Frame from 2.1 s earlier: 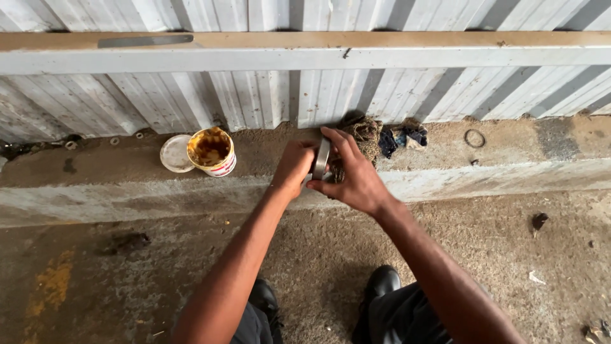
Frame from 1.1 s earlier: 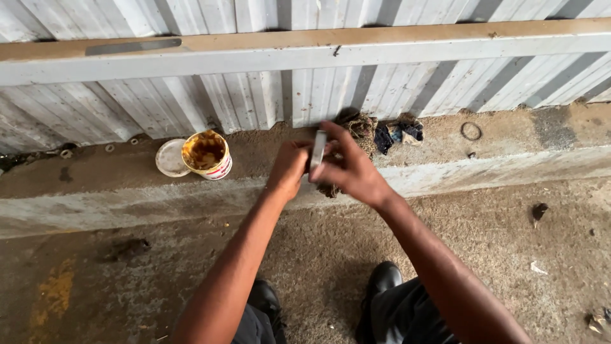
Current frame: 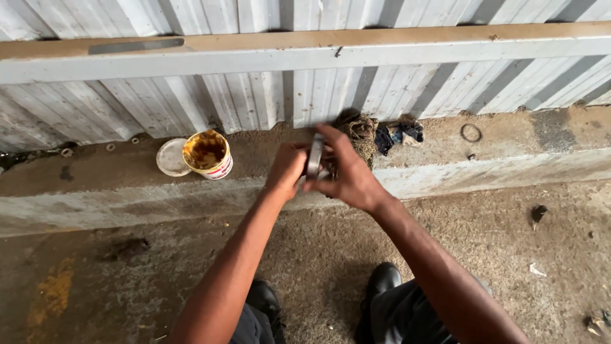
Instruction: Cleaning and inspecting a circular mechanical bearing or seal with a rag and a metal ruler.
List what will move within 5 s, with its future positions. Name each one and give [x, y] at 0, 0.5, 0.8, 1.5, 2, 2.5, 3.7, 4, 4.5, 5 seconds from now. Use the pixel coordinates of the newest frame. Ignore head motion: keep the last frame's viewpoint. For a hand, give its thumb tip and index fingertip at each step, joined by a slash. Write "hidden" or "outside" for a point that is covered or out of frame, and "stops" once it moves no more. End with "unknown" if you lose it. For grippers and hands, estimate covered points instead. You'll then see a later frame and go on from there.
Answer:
round steel bearing: [314, 158] [319, 154] [321, 165] [311, 157] [326, 147] [404, 132] hidden hidden outside outside
dirty brown rag: [357, 142] [357, 142] [357, 142] [357, 142] [357, 142] [357, 142] hidden hidden hidden outside
left hand: [315, 150]/[322, 149] [317, 152]/[325, 152] [325, 154]/[322, 165] [314, 149]/[319, 144] [311, 127]/[320, 134] [323, 162]/[318, 152] unknown
right hand: [304, 186]/[322, 125] [312, 174]/[331, 122] [315, 170]/[330, 137] [328, 152]/[328, 131] [349, 139]/[342, 141] [419, 121]/[416, 120] unknown

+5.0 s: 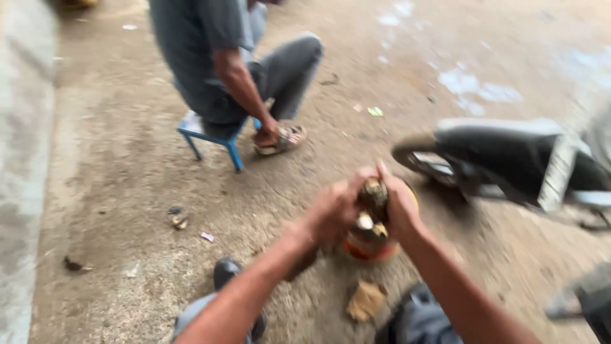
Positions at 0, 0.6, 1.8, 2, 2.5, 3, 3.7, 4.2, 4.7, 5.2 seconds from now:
round steel bearing: [369, 215] [371, 188] [302, 183] [327, 202] [339, 211] [363, 211] [418, 197] [382, 194] [338, 223] [343, 217]
dirty brown rag: [368, 203] [348, 238] [365, 198] [348, 204] [339, 238] [372, 205] [366, 235] [363, 200] [335, 217] [334, 212]
left hand: [364, 201]/[375, 172] [328, 195]/[346, 181] [297, 168]/[306, 171] [323, 178]/[330, 192] [335, 177]/[335, 203] [376, 209]/[354, 219] [355, 237]/[355, 225] [363, 198]/[365, 184] [338, 180]/[338, 189] [320, 173]/[336, 192]
right hand: [383, 162]/[369, 177] [397, 155]/[388, 172] [403, 171]/[394, 162] [364, 191]/[359, 182] [346, 200]/[348, 190] [378, 189]/[367, 189] [441, 179]/[408, 176] [417, 169]/[392, 177] [347, 185]/[346, 190] [372, 180]/[353, 182]

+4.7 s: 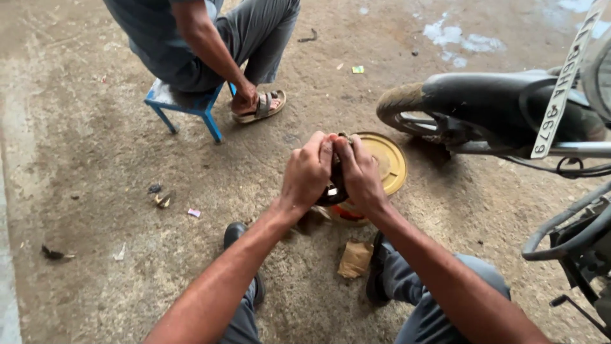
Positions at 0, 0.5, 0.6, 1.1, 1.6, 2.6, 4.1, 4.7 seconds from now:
round steel bearing: [332, 183] [338, 175] [335, 176] [348, 169] [363, 161] [333, 175] [329, 174] [326, 171]
dirty brown rag: [329, 177] [329, 171] [326, 177] [340, 163] [361, 150] [322, 184] [320, 177] [326, 154]
left hand: [330, 137]/[329, 147] [311, 129]/[329, 150] [302, 132]/[325, 143] [332, 140]/[334, 156] [342, 141]/[347, 152] [304, 131]/[316, 129] [293, 124]/[308, 144] [307, 116]/[323, 135]
right hand: [340, 141]/[338, 148] [368, 134]/[346, 138] [367, 135]/[348, 134] [351, 132]/[341, 149] [384, 132]/[350, 145] [330, 166]/[354, 140] [335, 162]/[343, 132] [340, 126]/[332, 144]

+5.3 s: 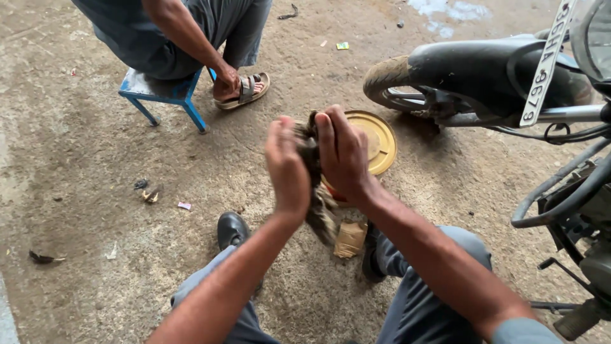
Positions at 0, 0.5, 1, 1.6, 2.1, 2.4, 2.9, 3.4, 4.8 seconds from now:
round steel bearing: [309, 153] [330, 147] [306, 131] [326, 146] [328, 137] [305, 120] [292, 113] [324, 132] hidden
dirty brown rag: [315, 182] [326, 141] [310, 168] [311, 197] [337, 177] [330, 174] [330, 153] [335, 176] hidden
left hand: [283, 123]/[300, 128] [291, 114]/[308, 126] [268, 109]/[278, 110] [288, 123]/[304, 120] [307, 110]/[317, 129] [277, 103]/[289, 119] [262, 110]/[280, 118] [304, 133]/[311, 138] unknown
right hand: [322, 117]/[320, 126] [367, 95]/[352, 104] [329, 125]/[323, 121] [348, 113]/[338, 122] [355, 110]/[341, 114] [324, 138]/[316, 146] [352, 111]/[336, 111] [346, 122]/[336, 126] unknown

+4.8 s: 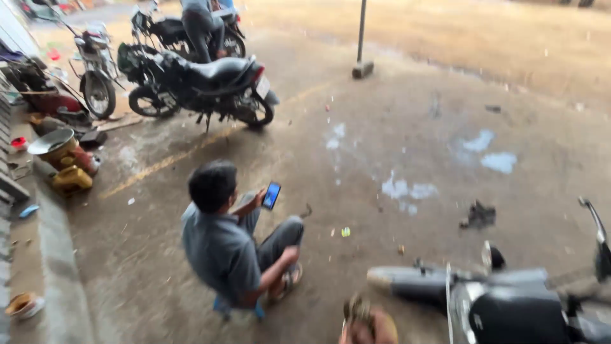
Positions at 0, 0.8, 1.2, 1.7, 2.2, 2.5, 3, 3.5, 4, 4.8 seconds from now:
round steel bearing: hidden outside outside [432, 313] [455, 342] outside outside outside outside outside
dirty brown rag: hidden outside outside [520, 324] [479, 342] outside outside outside outside outside

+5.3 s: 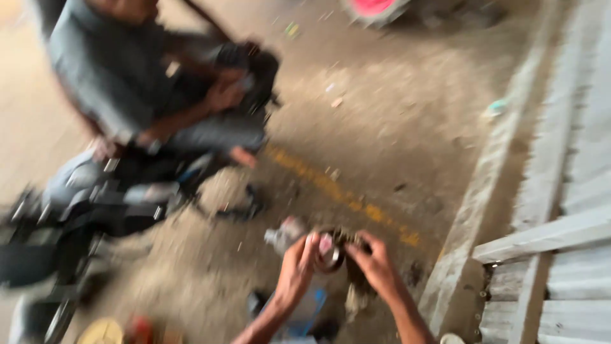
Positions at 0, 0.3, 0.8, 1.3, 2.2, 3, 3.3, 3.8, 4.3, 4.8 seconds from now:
round steel bearing: [326, 250] [307, 261] [230, 316] outside outside outside outside outside outside outside
dirty brown rag: [355, 266] [336, 264] [274, 295] outside outside outside outside outside outside outside
left hand: [312, 238]/[321, 250] [292, 248]/[303, 262] [201, 313]/[221, 319] outside outside outside outside outside outside outside
right hand: [346, 248]/[345, 247] [326, 249]/[323, 246] [273, 273]/[267, 266] [191, 327]/[186, 313] outside outside outside outside outside outside

